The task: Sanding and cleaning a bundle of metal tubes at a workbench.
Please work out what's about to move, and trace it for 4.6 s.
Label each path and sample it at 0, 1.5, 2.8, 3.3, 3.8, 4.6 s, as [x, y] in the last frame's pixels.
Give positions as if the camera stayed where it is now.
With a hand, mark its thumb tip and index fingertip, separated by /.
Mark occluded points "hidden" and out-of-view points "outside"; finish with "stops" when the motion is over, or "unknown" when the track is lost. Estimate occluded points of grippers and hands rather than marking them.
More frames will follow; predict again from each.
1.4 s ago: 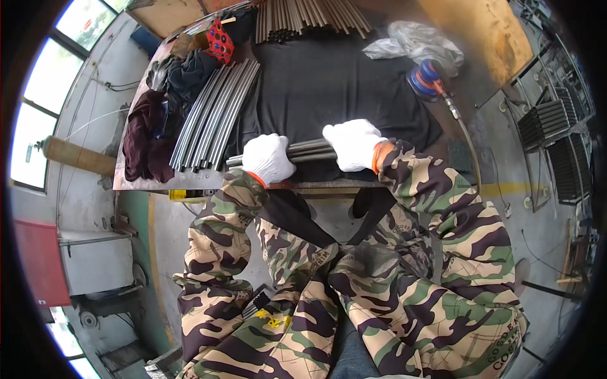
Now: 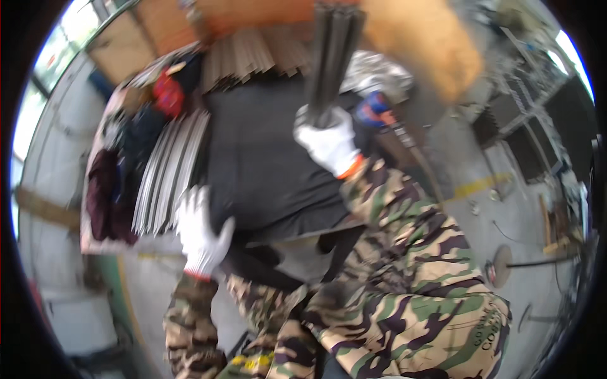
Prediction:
bundle of dull metal tubes: [327, 81] [266, 163] [265, 164] [261, 156] [265, 163] [270, 162]
left hand: [224, 221]/[202, 188] [227, 194]/[215, 163] [229, 182]/[207, 158] [229, 169]/[209, 149] [238, 194]/[212, 159] [243, 191]/[217, 156]
right hand: [297, 126]/[302, 115] [296, 164]/[304, 139] [293, 164]/[301, 130] [289, 151]/[299, 118] [296, 174]/[300, 134] [326, 125]/[326, 104]

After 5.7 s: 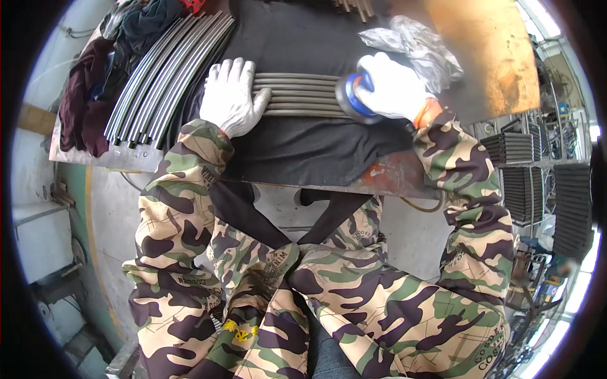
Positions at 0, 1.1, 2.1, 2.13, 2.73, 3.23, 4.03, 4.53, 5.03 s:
bundle of dull metal tubes: [294, 95] [298, 81] [283, 98] [286, 96] [283, 96] [286, 89] stops
blue and orange pneumatic sander: [360, 96] [367, 85] [343, 96] [346, 93] [323, 93] [317, 86] [333, 87] [339, 87] [326, 73]
left hand: [262, 87]/[249, 62] [268, 66]/[250, 40] [259, 91]/[242, 63] [261, 89]/[244, 61] [265, 92]/[247, 62] [268, 85]/[250, 57] [262, 76]/[245, 49] [261, 68]/[245, 46] [264, 66]/[250, 46]
right hand: [357, 85]/[363, 69] [363, 73]/[368, 58] [342, 81]/[347, 69] [345, 76]/[351, 65] [322, 85]/[324, 73] [316, 77]/[317, 64] [323, 78]/[327, 65] [337, 72]/[339, 59] [318, 59]/[320, 46]

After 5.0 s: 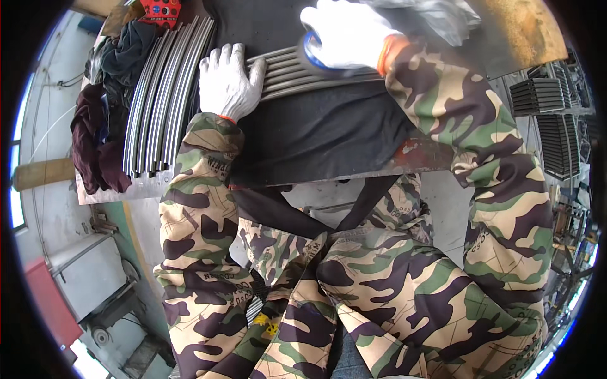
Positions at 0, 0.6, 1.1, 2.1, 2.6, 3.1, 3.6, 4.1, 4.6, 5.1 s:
bundle of dull metal tubes: [289, 73] [279, 72] [274, 72] [293, 63] [295, 60] [294, 58] [293, 59] [296, 55] [292, 53] [287, 55]
blue and orange pneumatic sander: [323, 52] [306, 60] [300, 71] [355, 42] [333, 53] [335, 54] [340, 42] [333, 40] [322, 44] [318, 41]
left hand: [259, 61]/[239, 45] [255, 57]/[238, 44] [245, 57]/[234, 48] [253, 53]/[240, 38] [257, 48]/[244, 34] [260, 44]/[243, 29] [264, 49]/[251, 33] [262, 44]/[249, 29] [260, 40]/[247, 28] [257, 45]/[243, 29]
right hand: [310, 40]/[309, 25] [297, 43]/[302, 32] [291, 50]/[295, 37] [351, 29]/[357, 14] [325, 35]/[330, 22] [326, 34]/[333, 21] [333, 27]/[341, 15] [324, 22]/[332, 10] [314, 28]/[319, 13] [308, 28]/[310, 13]

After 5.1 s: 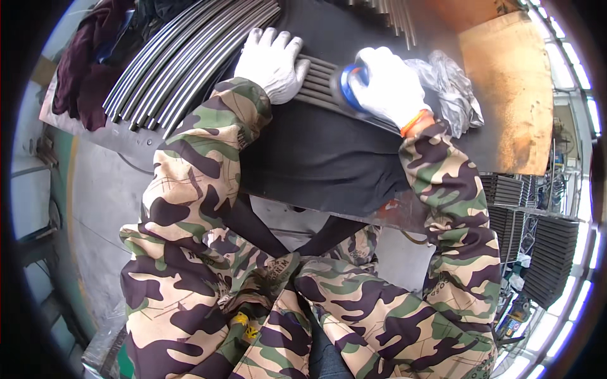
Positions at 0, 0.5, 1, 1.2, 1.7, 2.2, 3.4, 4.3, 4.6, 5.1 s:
blue and orange pneumatic sander: [357, 87] [353, 82] [374, 85] [381, 97] [397, 106] [396, 106] [393, 98] [370, 80] [365, 80] [365, 73]
left hand: [305, 60]/[300, 39] [305, 55]/[294, 38] [305, 55]/[293, 36] [307, 53]/[295, 33] [301, 55]/[290, 35] [297, 54]/[286, 36] [303, 50]/[290, 31] [297, 51]/[294, 33] [296, 50]/[297, 34] [297, 48]/[299, 33]
right hand: [356, 73]/[363, 61] [349, 67]/[357, 52] [371, 75]/[380, 63] [380, 82]/[387, 71] [396, 96]/[402, 84] [398, 98]/[405, 85] [393, 84]/[400, 74] [373, 63]/[382, 56] [370, 61]/[377, 53] [368, 53]/[378, 46]

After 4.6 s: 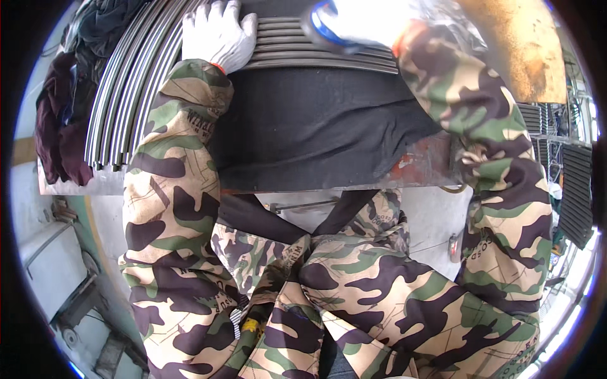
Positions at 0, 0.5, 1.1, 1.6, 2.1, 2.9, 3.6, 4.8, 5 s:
blue and orange pneumatic sander: [331, 25] [328, 17] [329, 22] [318, 29] [339, 20] [356, 22] [361, 25] [369, 44] [368, 51]
left hand: [245, 20]/[240, 5] [245, 18]/[242, 3] [241, 16]/[241, 0] [240, 18]/[241, 3] [238, 18]/[241, 3] [238, 21]/[236, 12] [231, 24]/[231, 13] [244, 22]/[240, 9] [236, 22]/[232, 10]
right hand: [327, 2]/outside outside outside [313, 2]/outside outside outside outside [370, 27]/[376, 17] [365, 31]/[374, 21]

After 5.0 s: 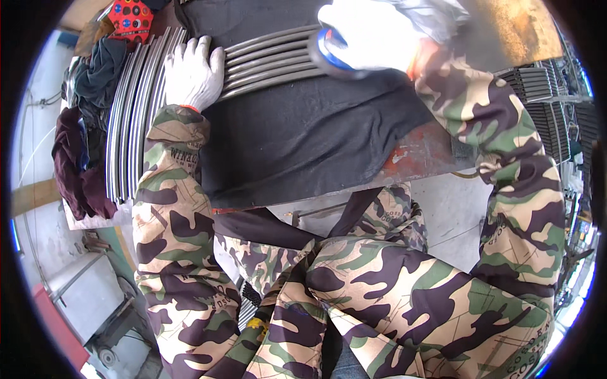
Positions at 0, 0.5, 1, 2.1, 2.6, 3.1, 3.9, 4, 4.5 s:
bundle of dull metal tubes: [266, 60] [268, 59] [268, 67] [263, 74] [269, 78] [268, 72] [266, 79] stops
blue and orange pneumatic sander: [337, 50] [339, 35] [328, 41] [286, 46] [316, 39] [333, 50] [338, 47] [337, 56] [304, 49]
left hand: [215, 55]/[209, 44] [219, 58]/[216, 47] [229, 74]/[209, 50] [225, 76]/[211, 62] [224, 80]/[211, 61] [214, 74]/[201, 54] [214, 81]/[200, 65] [218, 82]/[203, 64] [221, 85]/[204, 65]
right hand: [327, 31]/[335, 18] [328, 26]/[328, 10] [317, 25]/[316, 10] [273, 30]/[278, 16] [306, 21]/[311, 7] [325, 33]/[330, 19] [331, 35]/[337, 20] [330, 40]/[326, 23] [292, 40]/[288, 24]

